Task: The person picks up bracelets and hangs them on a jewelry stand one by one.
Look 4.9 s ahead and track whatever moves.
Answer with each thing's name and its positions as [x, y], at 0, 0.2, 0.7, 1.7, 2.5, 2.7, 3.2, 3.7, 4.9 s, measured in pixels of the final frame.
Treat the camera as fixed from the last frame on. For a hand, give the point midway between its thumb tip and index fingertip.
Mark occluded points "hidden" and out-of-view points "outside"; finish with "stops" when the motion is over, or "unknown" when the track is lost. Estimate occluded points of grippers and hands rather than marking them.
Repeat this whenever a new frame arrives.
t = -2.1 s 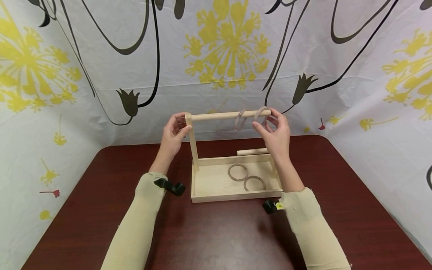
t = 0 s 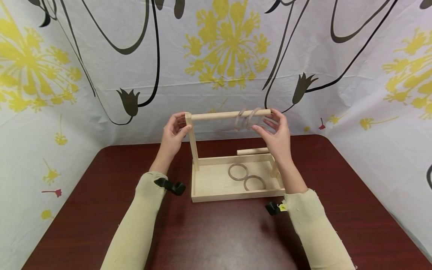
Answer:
left hand: [193, 120] [193, 120] [193, 120] [193, 120] [193, 120] [193, 120] [193, 120] [194, 126] [221, 154]
right hand: [267, 117] [271, 118] [278, 121] [281, 139] [283, 151] [282, 154] stops

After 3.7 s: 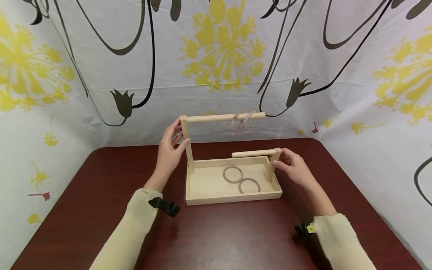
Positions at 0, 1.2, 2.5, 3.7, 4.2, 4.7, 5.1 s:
translucent pink bracelet: [233, 175] [233, 175] [233, 175] [233, 175] [231, 175] [229, 171] [227, 167]
left hand: [189, 128] [217, 156] [233, 171] [236, 175] [234, 175] [232, 171] [229, 168]

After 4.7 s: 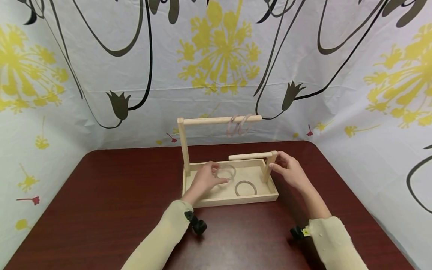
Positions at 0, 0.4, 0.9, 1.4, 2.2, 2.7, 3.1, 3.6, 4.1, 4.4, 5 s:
translucent pink bracelet: [226, 173] [224, 169] [221, 166] [218, 164] [223, 159] [229, 158] [237, 159] [243, 159] stops
left hand: [228, 173] [226, 170] [222, 166] [220, 164] [226, 160] [232, 160] [239, 161] [245, 162] [242, 162] [242, 165] [245, 176]

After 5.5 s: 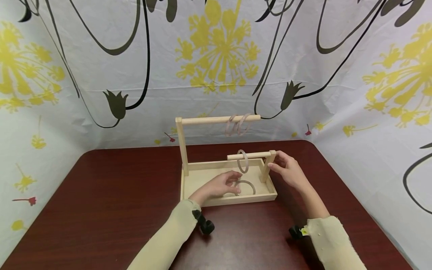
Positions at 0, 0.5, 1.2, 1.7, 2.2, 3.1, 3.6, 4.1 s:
translucent pink bracelet: [244, 189] [244, 189] [238, 188] [231, 183] [224, 177] [215, 159] [224, 159] [230, 162]
left hand: [246, 183] [245, 187] [240, 187] [232, 183] [225, 176] [214, 161] [223, 161] [231, 165]

